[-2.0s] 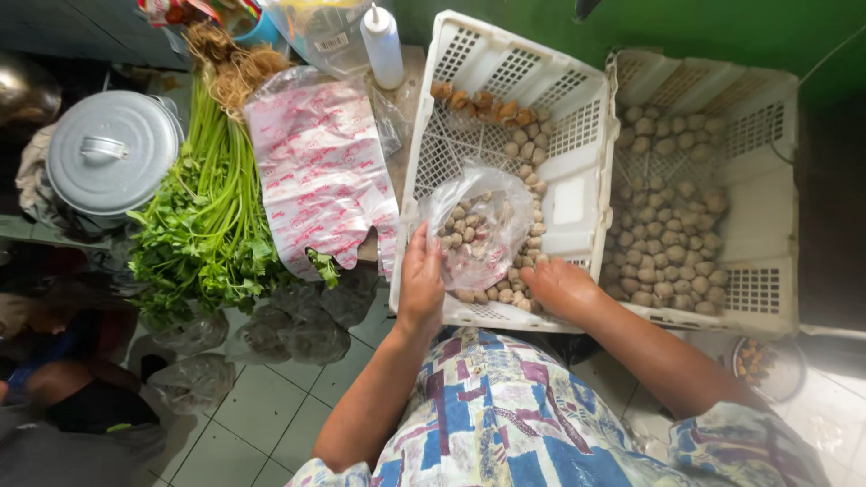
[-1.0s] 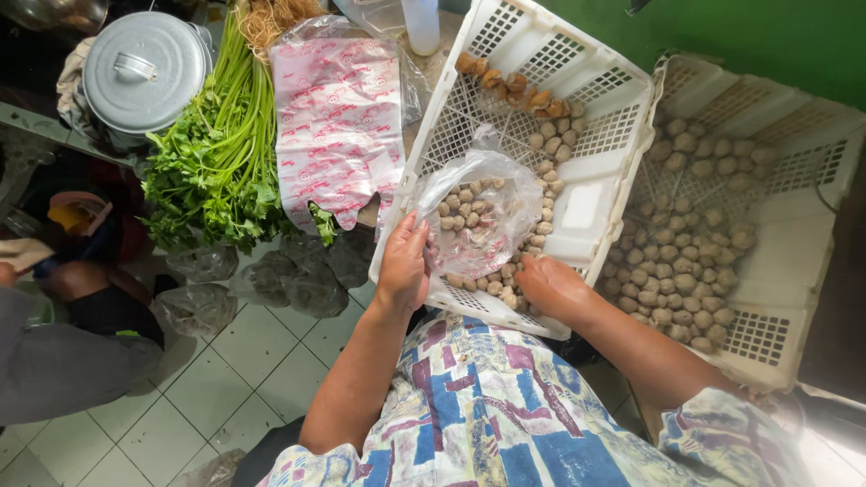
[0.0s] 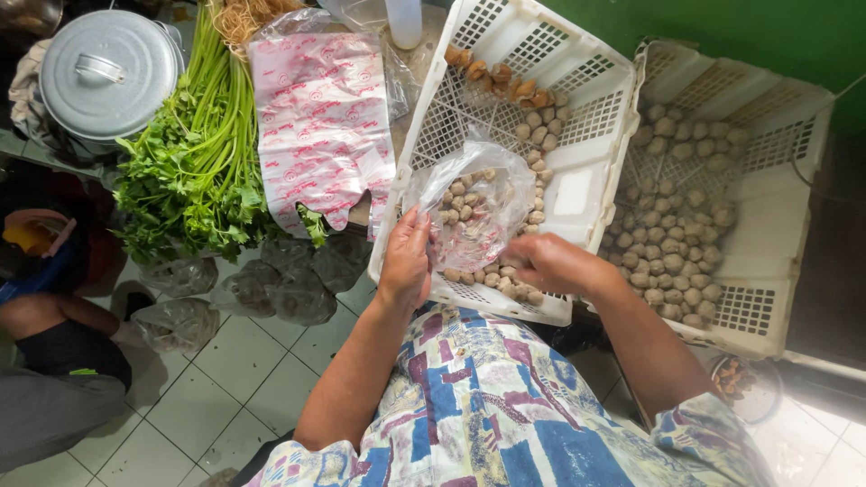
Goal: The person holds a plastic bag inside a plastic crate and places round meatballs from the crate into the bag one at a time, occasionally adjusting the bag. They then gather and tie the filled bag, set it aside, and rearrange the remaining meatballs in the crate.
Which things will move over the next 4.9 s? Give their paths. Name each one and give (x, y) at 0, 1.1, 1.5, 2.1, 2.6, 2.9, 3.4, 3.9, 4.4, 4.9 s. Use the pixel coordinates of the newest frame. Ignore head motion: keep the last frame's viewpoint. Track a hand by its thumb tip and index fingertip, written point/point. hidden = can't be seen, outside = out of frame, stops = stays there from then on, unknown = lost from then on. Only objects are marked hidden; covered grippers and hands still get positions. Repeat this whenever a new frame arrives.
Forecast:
clear plastic bag with pink print: (470, 206) (490, 204) (487, 201) (480, 203) (481, 203) (485, 204) stops
right hand: (519, 271)/(507, 257) (531, 228)/(527, 220) (531, 250)/(518, 242) (499, 267)/(487, 257) (521, 210)/(515, 204) (538, 254)/(539, 257) (525, 220)/(520, 205) (520, 253)/(511, 250) (524, 240)/(518, 234) (542, 261)/(525, 249)

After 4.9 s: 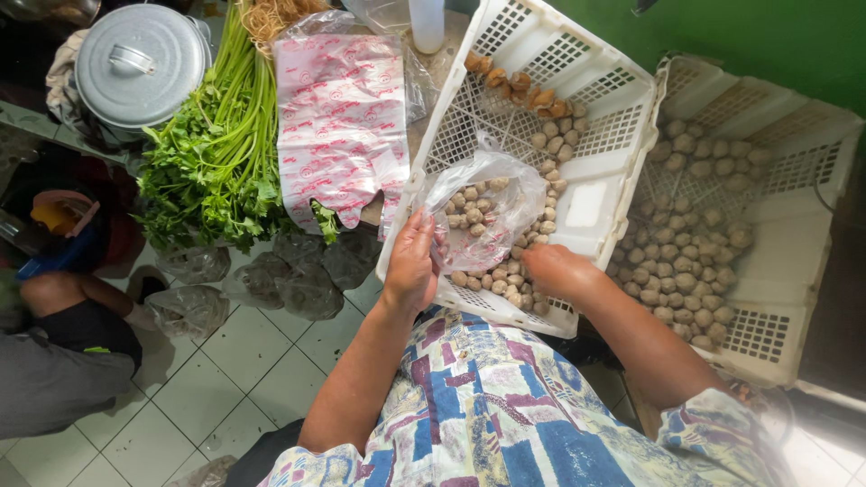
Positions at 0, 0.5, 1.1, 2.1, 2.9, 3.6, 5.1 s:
clear plastic bag with pink print: (482, 210) (484, 207) (481, 208) (468, 223) (481, 219) (509, 217) (492, 226)
left hand: (429, 220)/(441, 207) (432, 216)/(443, 205) (431, 218)/(442, 206) (418, 230)/(435, 213) (432, 228)/(443, 221) (452, 226)/(459, 211) (439, 229)/(449, 213)
right hand: (536, 274)/(520, 259) (525, 268)/(509, 256) (517, 231)/(519, 228) (528, 260)/(516, 257) (533, 234)/(527, 226) (549, 254)/(533, 233) (543, 260)/(528, 251)

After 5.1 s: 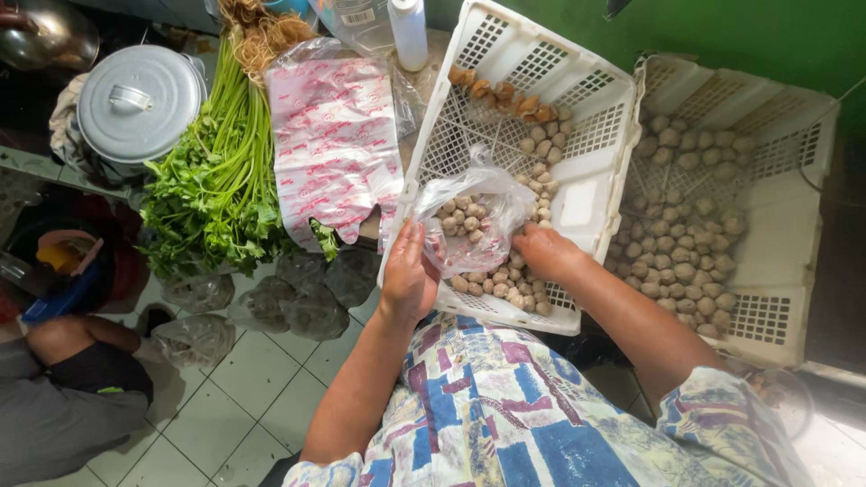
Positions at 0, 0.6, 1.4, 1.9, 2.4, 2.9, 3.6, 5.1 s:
clear plastic bag with pink print: (472, 221) (472, 216) (478, 213) (477, 211) (474, 211) (468, 212) (470, 221) (455, 219)
right hand: (530, 255)/(515, 247) (520, 232)/(507, 210) (526, 221)/(516, 210) (533, 244)/(527, 244) (535, 224)/(531, 213) (527, 262)/(516, 250) (536, 240)/(534, 240) (520, 262)/(524, 248)

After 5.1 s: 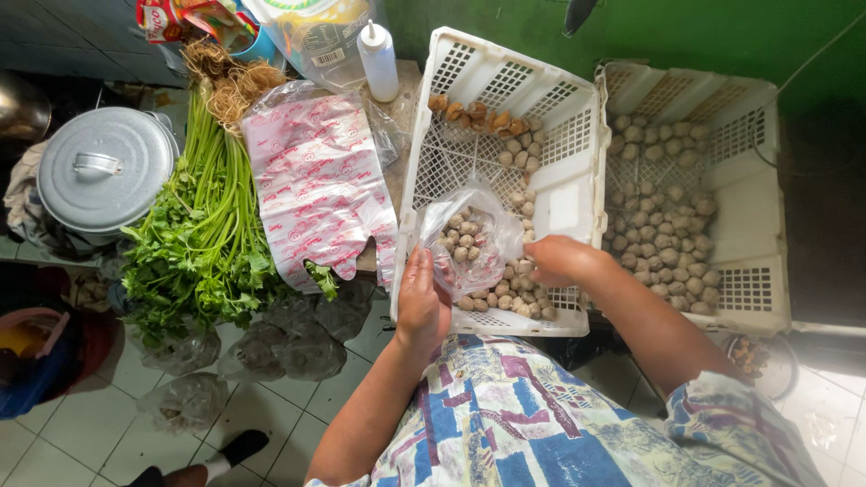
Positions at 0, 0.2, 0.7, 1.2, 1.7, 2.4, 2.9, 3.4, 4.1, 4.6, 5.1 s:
clear plastic bag with pink print: (468, 238) (464, 237) (504, 178) (536, 202) (527, 216) (521, 205) (517, 201) (520, 203) (531, 197) (523, 206) (503, 209)
left hand: (424, 253)/(433, 239) (426, 252)/(436, 240) (425, 177)/(437, 180) (485, 222)/(474, 204) (465, 207)/(473, 210) (470, 208)/(481, 215) (470, 206)/(484, 210) (469, 207)/(483, 208) (474, 203)/(485, 210) (474, 207)/(486, 218) (464, 217)/(476, 226)
right hand: (532, 270)/(532, 255) (483, 243)/(499, 189) (569, 150)/(557, 155) (582, 225)/(598, 180) (562, 238)/(563, 212) (515, 290)/(503, 285) (520, 241)/(510, 223) (533, 269)/(521, 269) (570, 268)/(567, 269) (544, 234)/(537, 214) (522, 313)/(502, 306)

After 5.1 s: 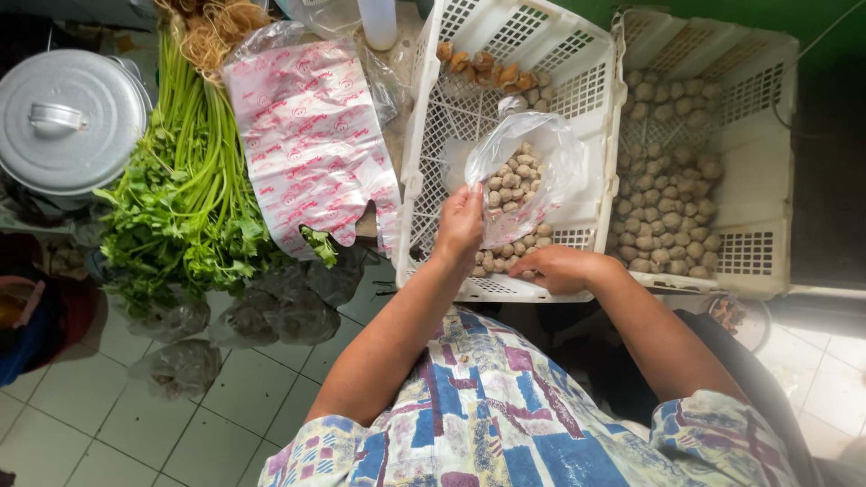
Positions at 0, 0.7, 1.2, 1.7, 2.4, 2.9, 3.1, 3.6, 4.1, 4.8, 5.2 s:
clear plastic bag with pink print: (520, 176) (524, 168) (562, 157) (554, 162) (535, 171) stops
left hand: (479, 183)/(491, 194) (477, 167)/(493, 171) (507, 163)/(515, 176) (495, 167)/(506, 170) (478, 176)/(489, 177) (478, 181)/(488, 186) (476, 183)/(482, 189) (482, 185)/(492, 180) stops
right hand: (533, 282)/(511, 275) (544, 203)/(540, 188) (574, 254)/(562, 245) (583, 245)/(570, 236) (557, 248)/(549, 247) (535, 262)/(513, 237) (546, 253)/(529, 243) (539, 256)/(535, 247) (544, 266)/(530, 251) (525, 269)/(518, 264) (549, 219)/(541, 209)

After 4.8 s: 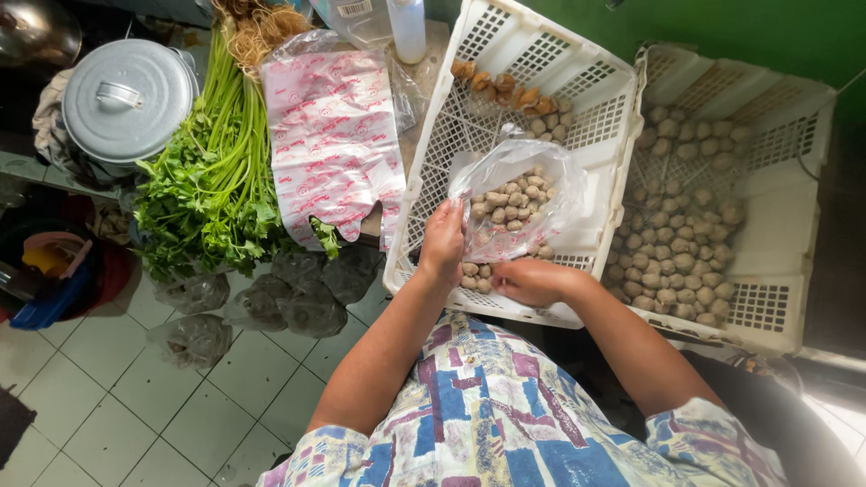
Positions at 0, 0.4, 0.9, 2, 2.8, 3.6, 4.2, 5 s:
left hand: (459, 200)/(471, 203) (462, 199)/(474, 201) (461, 198)/(475, 197) (460, 195)/(477, 191) (463, 192)/(478, 186) (452, 197)/(466, 193) (442, 209)/(457, 198) (454, 199)/(467, 188)
right hand: (498, 291)/(494, 286) (527, 246)/(521, 234) (509, 285)/(505, 273) (503, 260)/(494, 250) (484, 284)/(480, 273) (480, 288)/(477, 277) (470, 286)/(473, 280) (494, 257)/(478, 246)

